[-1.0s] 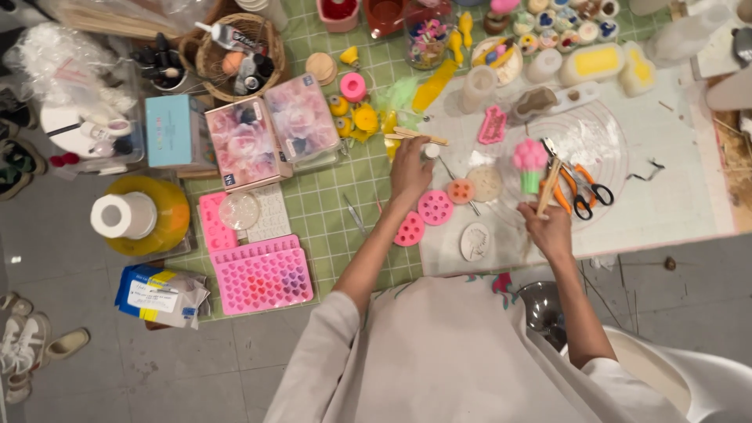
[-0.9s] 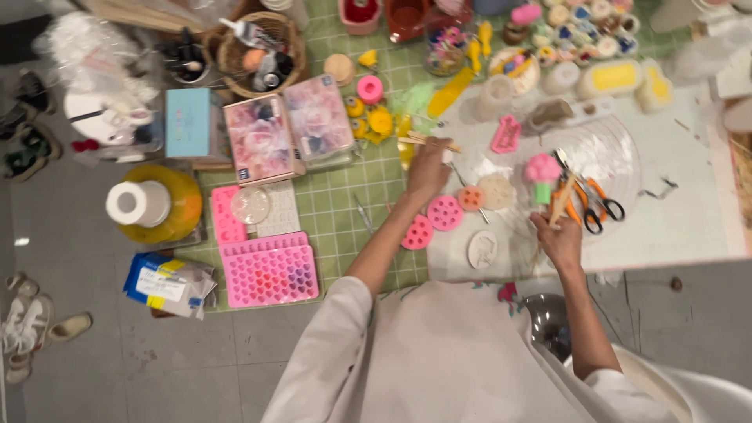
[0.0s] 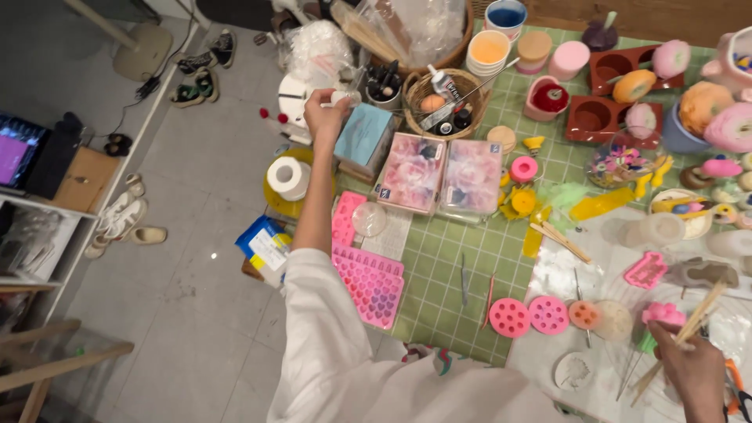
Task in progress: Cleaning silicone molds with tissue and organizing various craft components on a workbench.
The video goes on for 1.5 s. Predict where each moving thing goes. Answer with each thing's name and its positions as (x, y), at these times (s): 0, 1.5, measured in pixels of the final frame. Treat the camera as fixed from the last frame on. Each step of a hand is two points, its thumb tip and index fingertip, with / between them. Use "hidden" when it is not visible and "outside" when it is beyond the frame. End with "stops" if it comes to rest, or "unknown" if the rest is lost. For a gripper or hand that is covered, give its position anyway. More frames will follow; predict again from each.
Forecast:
bundle of wooden sticks: (684, 333) (509, 231)
small white-capped bottle: (342, 99) (355, 72)
left hand: (347, 98)/(335, 91) (515, 224)/(516, 225)
right hand: (653, 328)/(659, 338) (511, 260)/(518, 250)

